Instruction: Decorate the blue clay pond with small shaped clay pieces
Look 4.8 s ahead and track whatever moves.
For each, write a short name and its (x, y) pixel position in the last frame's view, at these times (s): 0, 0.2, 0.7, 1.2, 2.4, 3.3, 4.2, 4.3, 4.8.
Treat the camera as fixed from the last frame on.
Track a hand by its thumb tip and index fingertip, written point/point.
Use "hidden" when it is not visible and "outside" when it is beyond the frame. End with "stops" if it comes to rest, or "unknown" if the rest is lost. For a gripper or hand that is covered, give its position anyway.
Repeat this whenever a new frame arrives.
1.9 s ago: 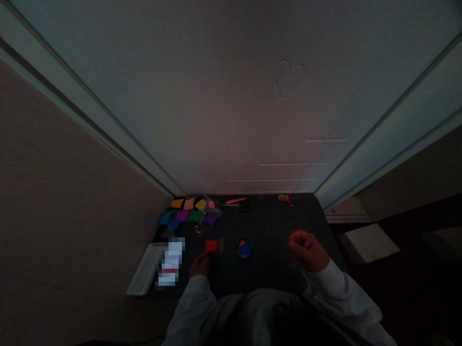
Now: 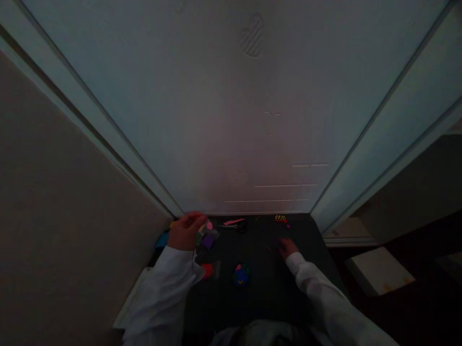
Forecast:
small red clay piece: (201, 217) (211, 182) (258, 268) (279, 290) (274, 256) (263, 259) (271, 254) (272, 254) (260, 254)
left hand: (202, 211)/(201, 212) (208, 189)/(203, 183) (265, 274)/(261, 262) (271, 294)/(289, 284) (229, 282)/(281, 253) (233, 268)/(278, 250) (235, 262)/(280, 247) (241, 260)/(279, 248) (258, 261)/(263, 254)
right hand: (277, 238)/(276, 234) (289, 208)/(289, 198) (298, 289)/(295, 276) (288, 295)/(292, 271) (271, 263)/(282, 219) (262, 263)/(269, 222) (271, 259)/(281, 222) (274, 258)/(284, 222) (276, 256)/(280, 228)

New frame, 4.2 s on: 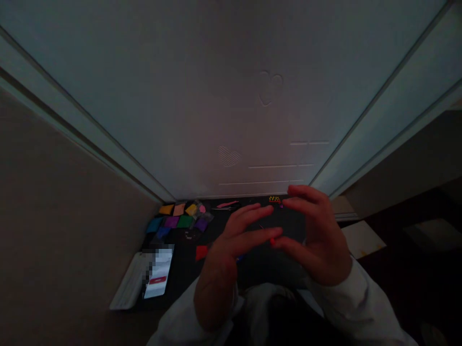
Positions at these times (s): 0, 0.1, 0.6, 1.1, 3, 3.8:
small red clay piece: (274, 242) (275, 242) (259, 240) (249, 229) (272, 224) (265, 240)
left hand: (231, 259)/(283, 234) (238, 254)/(282, 235) (256, 249)/(262, 241) (242, 230)/(247, 226) (212, 224)/(213, 223) (230, 243)/(227, 244)
right hand: (271, 246)/(284, 205) (275, 244)/(288, 205) (276, 242)/(282, 212) (282, 228)/(283, 206) (279, 240)/(275, 236) (265, 248)/(264, 242)

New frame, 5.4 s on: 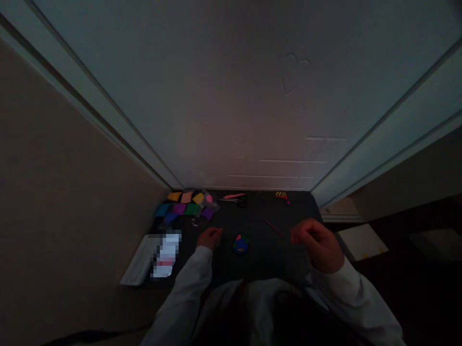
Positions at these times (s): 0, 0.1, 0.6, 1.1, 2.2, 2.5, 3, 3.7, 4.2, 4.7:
small red clay piece: (294, 234) (296, 234) (299, 229) (297, 229) (297, 250) (298, 267) (293, 282) (282, 267) (284, 265) (284, 273)
left hand: (220, 227)/(219, 226) (224, 227)/(223, 225) (234, 226)/(233, 222) (232, 226)/(230, 222) (261, 271)/(281, 248) (261, 290)/(286, 261) (259, 314)/(286, 275) (266, 287)/(289, 263) (272, 274)/(293, 263) (270, 277)/(291, 270)
right hand: (297, 232)/(299, 238) (295, 235)/(299, 236) (304, 233)/(303, 225) (306, 230)/(301, 224) (292, 260)/(300, 255) (286, 273)/(303, 277) (280, 286)/(300, 260) (270, 274)/(285, 246) (273, 268)/(286, 244) (273, 278)/(286, 251)

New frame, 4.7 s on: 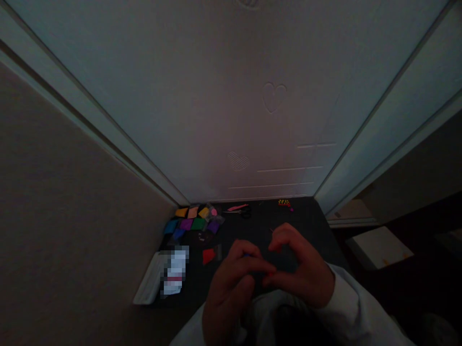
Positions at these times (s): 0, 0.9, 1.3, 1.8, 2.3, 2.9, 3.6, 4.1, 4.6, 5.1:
small red clay piece: (269, 275) (266, 281) (266, 280) (267, 272) (267, 266) (261, 262) (259, 255) (259, 250) (259, 254) (261, 256)
left hand: (253, 278)/(275, 272) (255, 288)/(270, 276) (258, 287)/(272, 277) (259, 279)/(272, 271) (258, 273)/(271, 264) (256, 266)/(268, 258) (258, 254)/(261, 256) (257, 252)/(258, 252) (257, 254)/(260, 255) (261, 258)/(263, 258)
right hand: (262, 281)/(271, 255) (265, 282)/(269, 259) (265, 283)/(268, 259) (266, 276)/(267, 253) (268, 270)/(268, 246) (259, 264)/(258, 240) (262, 260)/(264, 235) (260, 257)/(256, 248) (261, 261)/(259, 252) (264, 265)/(262, 255)

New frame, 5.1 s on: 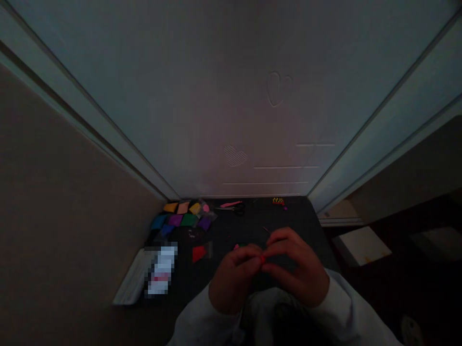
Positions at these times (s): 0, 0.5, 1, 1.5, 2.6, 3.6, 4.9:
small red clay piece: (263, 259) (260, 262) (258, 267) (265, 265) (252, 291) (253, 268) (250, 264)
left hand: (262, 261)/(264, 260) (256, 265)/(258, 264) (253, 270)/(255, 270) (258, 265)/(262, 269) (237, 289)/(248, 285) (247, 262)/(247, 275) (246, 263)/(247, 273)
right hand: (266, 269)/(264, 258) (267, 268)/(260, 261) (265, 273)/(257, 266) (272, 270)/(267, 266) (261, 289)/(257, 287) (260, 268)/(255, 266) (256, 268)/(248, 264)

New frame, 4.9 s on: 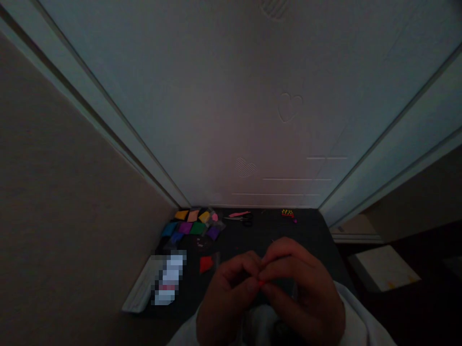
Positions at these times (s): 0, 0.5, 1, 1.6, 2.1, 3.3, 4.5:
small red clay piece: (261, 283) (254, 289) (252, 288) (252, 291) (257, 299) (265, 315) (261, 298)
left hand: (257, 281)/(258, 291) (249, 300)/(253, 288) (248, 298)/(250, 289) (250, 299)/(252, 291) (252, 307)/(255, 301) (259, 322)/(262, 314) (254, 306)/(257, 297)
right hand: (267, 287)/(260, 282) (262, 297)/(255, 289) (258, 294)/(250, 283) (261, 296)/(254, 290) (263, 306)/(257, 298) (269, 321)/(264, 317) (267, 305)/(262, 300)

